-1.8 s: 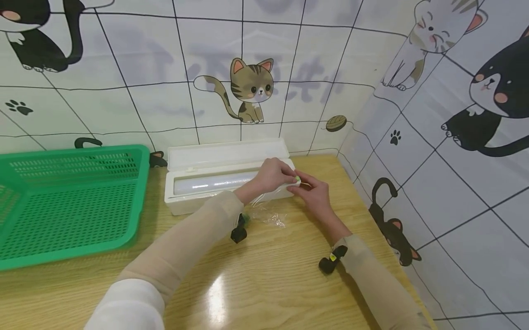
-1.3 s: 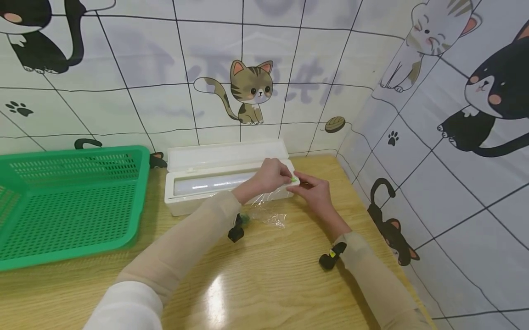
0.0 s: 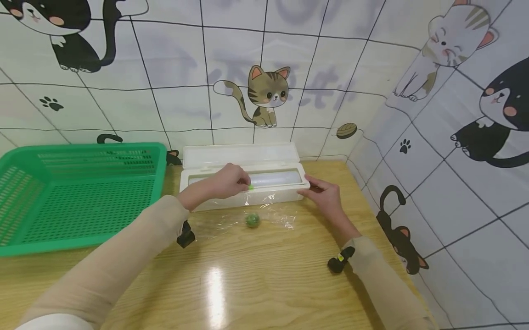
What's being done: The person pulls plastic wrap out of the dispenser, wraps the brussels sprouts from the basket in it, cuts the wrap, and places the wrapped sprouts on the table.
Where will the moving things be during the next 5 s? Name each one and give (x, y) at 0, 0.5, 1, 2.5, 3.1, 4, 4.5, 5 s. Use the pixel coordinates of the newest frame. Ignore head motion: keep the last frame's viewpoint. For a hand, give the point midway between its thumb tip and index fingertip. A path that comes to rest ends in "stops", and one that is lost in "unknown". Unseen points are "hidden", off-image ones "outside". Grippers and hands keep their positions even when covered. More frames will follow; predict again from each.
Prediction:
green slide cutter: (250, 187) (221, 190) (215, 190) (196, 192) (196, 191) hidden hidden hidden
left hand: (251, 190) (222, 192) (213, 193) (195, 195) (200, 195) (202, 192) (206, 195) (205, 197)

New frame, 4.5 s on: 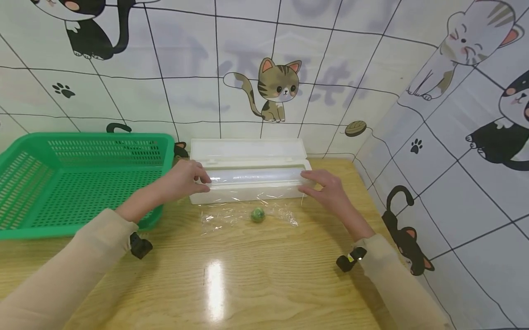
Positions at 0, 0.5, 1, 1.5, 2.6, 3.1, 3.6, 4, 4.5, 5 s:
clear plastic wrap sheet: (250, 209) (252, 208) (252, 207) (254, 208) (257, 212) (258, 216) (260, 220) (260, 224) (263, 222) (266, 222)
left hand: (213, 189) (211, 190) (212, 191) (214, 194) (221, 191) (217, 215) (217, 235) (217, 243) (228, 231) (261, 210)
right hand: (305, 184) (305, 186) (307, 187) (311, 193) (314, 201) (314, 212) (316, 227) (316, 233) (319, 232) (298, 210)

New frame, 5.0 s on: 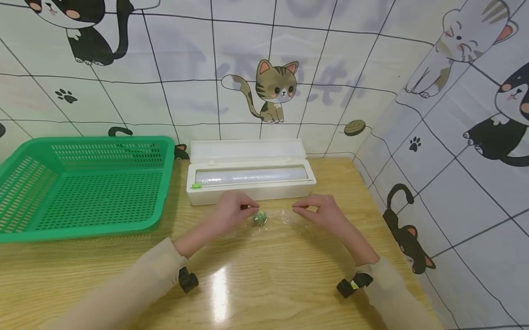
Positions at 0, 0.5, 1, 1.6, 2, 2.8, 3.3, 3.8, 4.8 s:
clear plastic wrap sheet: (266, 222) (261, 221) (259, 215) (259, 214) (257, 222) (256, 226) (257, 226) (257, 227) (253, 243)
brussels sprout: (260, 217) (260, 215) (258, 212) (258, 212) (257, 220) (256, 225) (257, 225) (257, 227) (252, 244)
left hand: (261, 210) (261, 215) (261, 218) (259, 217) (257, 227) (253, 231) (255, 230) (253, 232) (254, 238)
right hand: (297, 210) (266, 218) (264, 214) (265, 213) (265, 219) (265, 226) (266, 226) (269, 230) (257, 258)

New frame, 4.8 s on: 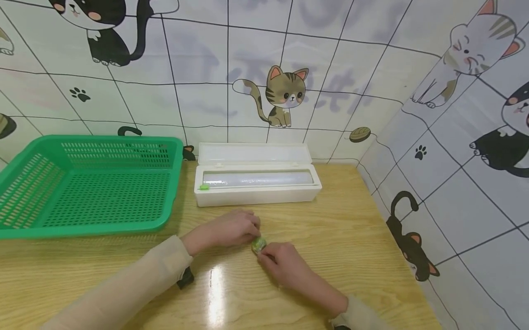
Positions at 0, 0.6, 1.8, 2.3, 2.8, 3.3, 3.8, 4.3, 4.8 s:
right hand: (263, 260) (257, 263) (263, 248) (261, 243) stops

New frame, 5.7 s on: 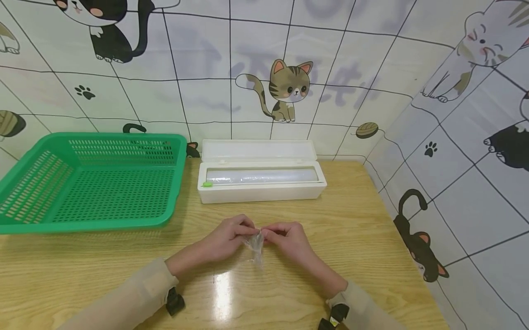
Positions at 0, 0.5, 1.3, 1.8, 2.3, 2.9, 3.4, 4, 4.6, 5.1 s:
clear plastic wrap sheet: (255, 245) (261, 249) (261, 249) (260, 247) (258, 247) (254, 240) (255, 241) (255, 234) stops
right hand: (265, 233) (263, 237) (263, 242) (264, 247) (263, 248) (263, 245) (261, 244) (260, 240) (261, 238) (260, 235)

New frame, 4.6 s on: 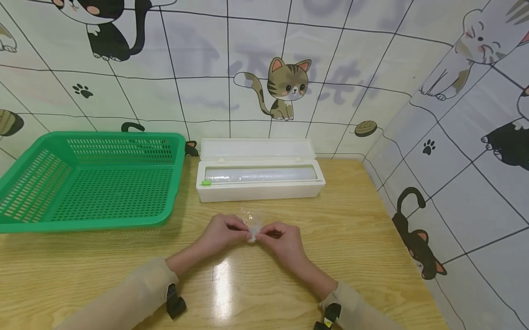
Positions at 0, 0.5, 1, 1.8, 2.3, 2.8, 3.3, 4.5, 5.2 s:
clear plastic wrap sheet: (253, 230) (252, 231) (253, 231) (254, 234) (253, 235) (253, 234) (253, 234) (253, 236) (250, 241)
right hand: (260, 236) (259, 234) (261, 228) (259, 226) (257, 230) (257, 228) (258, 227) (257, 232) (253, 237)

